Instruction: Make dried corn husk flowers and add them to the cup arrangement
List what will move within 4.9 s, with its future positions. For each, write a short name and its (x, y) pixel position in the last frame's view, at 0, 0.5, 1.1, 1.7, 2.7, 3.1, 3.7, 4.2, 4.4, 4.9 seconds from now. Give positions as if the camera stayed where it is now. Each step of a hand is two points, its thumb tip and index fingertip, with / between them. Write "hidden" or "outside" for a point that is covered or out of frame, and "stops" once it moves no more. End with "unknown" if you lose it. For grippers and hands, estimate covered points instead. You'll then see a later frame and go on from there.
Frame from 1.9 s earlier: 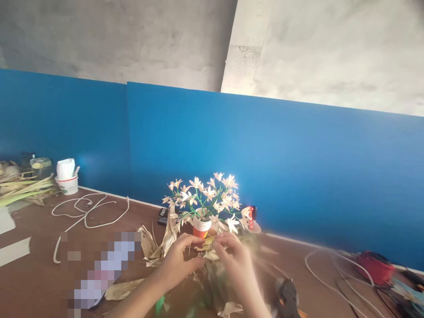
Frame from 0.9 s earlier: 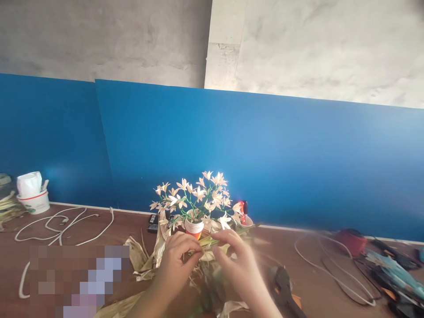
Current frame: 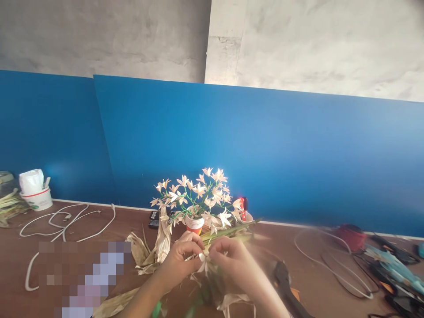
small corn husk flower: (205, 261) (203, 254) (201, 249) (202, 245) (202, 243) (201, 243) (201, 243) (199, 240) (198, 239) (200, 247)
left hand: (207, 258)/(206, 264) (208, 256)/(206, 261) (204, 250)/(203, 255) (204, 248)/(202, 256) (199, 248)/(200, 250) (199, 246)/(202, 248) (196, 249)/(202, 250) (198, 245)/(202, 249) (199, 241)/(202, 245) (200, 245)/(201, 253)
right hand: (213, 254)/(214, 261) (210, 251)/(210, 261) (211, 245)/(213, 260) (208, 255)/(210, 264) (208, 248)/(211, 260) (211, 254)/(205, 248) (210, 248)/(205, 253) (208, 248)/(203, 254) (210, 247)/(205, 244) (202, 244)/(206, 254)

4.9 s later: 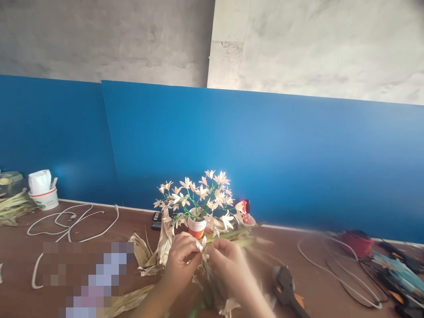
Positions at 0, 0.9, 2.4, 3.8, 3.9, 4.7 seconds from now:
small corn husk flower: (203, 249) (202, 260) (204, 257) (201, 250) stops
left hand: (203, 247)/(204, 256) (208, 262)/(211, 267) (205, 262)/(203, 273) (200, 248)/(201, 256) (200, 246)/(200, 255) (201, 248)/(203, 258)
right hand: (205, 246)/(209, 257) (211, 260)/(205, 264) (211, 248)/(214, 256) (211, 257)/(198, 250) (212, 257)/(202, 242) (211, 248)/(209, 255)

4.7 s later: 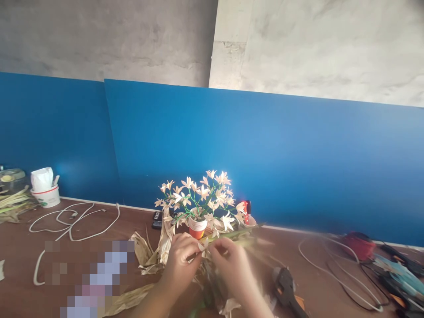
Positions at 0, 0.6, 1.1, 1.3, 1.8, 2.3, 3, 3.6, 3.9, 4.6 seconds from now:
small corn husk flower: (203, 248) (203, 251) (204, 251) (204, 252) (203, 252) (198, 242) (211, 221) (213, 229) (205, 237) (206, 253)
left hand: (202, 248)/(204, 257) (202, 250)/(204, 259) (201, 250)/(202, 258) (202, 252)/(204, 259) (198, 248)/(201, 257) (200, 242)/(200, 250) (207, 215)/(209, 228) (210, 227)/(210, 237) (202, 232)/(203, 244) (204, 255)/(205, 263)
right hand: (212, 248)/(209, 255) (212, 251)/(209, 257) (211, 250)/(210, 257) (210, 252)/(211, 257) (212, 247)/(213, 257) (205, 245)/(209, 258) (215, 224)/(215, 245) (210, 235)/(210, 251) (200, 244)/(209, 256) (208, 241)/(213, 248)

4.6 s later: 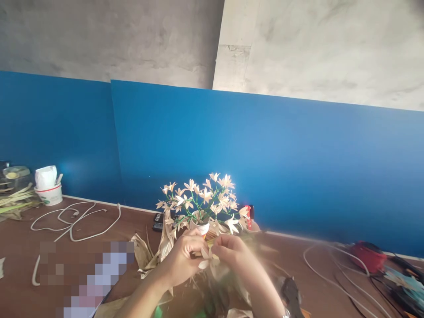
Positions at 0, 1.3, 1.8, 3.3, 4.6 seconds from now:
small corn husk flower: (209, 259) (210, 246) (210, 245) (210, 254) (207, 251)
left hand: (206, 261)/(207, 270) (204, 250)/(209, 250) (204, 244)/(205, 250) (204, 254)/(210, 257) (202, 252)/(205, 256)
right hand: (210, 246)/(216, 254) (215, 239)/(220, 248) (215, 243)/(223, 251) (215, 248)/(212, 245) (212, 247)/(215, 255)

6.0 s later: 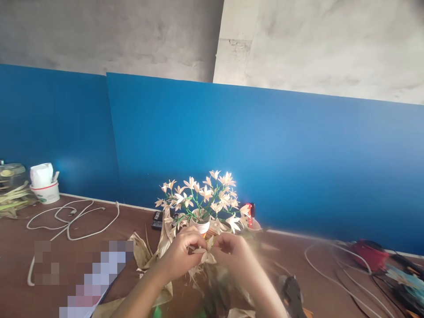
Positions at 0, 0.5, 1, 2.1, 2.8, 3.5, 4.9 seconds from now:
small corn husk flower: (207, 251) (206, 253) (207, 249) (201, 247) (207, 238) (204, 267) (203, 263)
black hot glue gun: (293, 296) (293, 296) (293, 296) (293, 296) (293, 296) (293, 296) (224, 293)
left hand: (197, 253)/(207, 254) (198, 255)/(207, 257) (202, 248)/(206, 254) (196, 255)/(202, 260) (202, 247)/(203, 249) (211, 267)/(204, 270) (207, 268)/(205, 270)
right hand: (216, 252)/(218, 256) (211, 252)/(216, 257) (211, 240)/(215, 251) (210, 262)/(196, 259) (225, 245)/(217, 244) (211, 260)/(211, 278) (212, 285)/(218, 297)

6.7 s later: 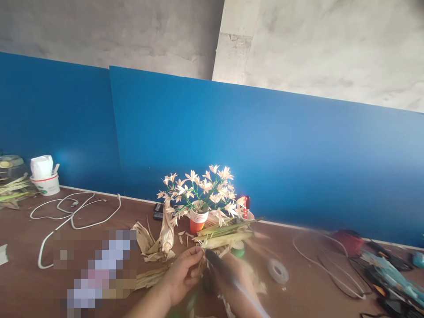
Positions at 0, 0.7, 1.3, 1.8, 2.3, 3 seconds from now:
black hot glue gun: (221, 267) (221, 267) (221, 268) (222, 268) (224, 266) (269, 264)
right hand: (211, 261)/(214, 273) (212, 261)/(214, 272) (212, 262)/(215, 274) (212, 262)/(216, 275) (214, 262)/(218, 276) (265, 271)/(262, 263)

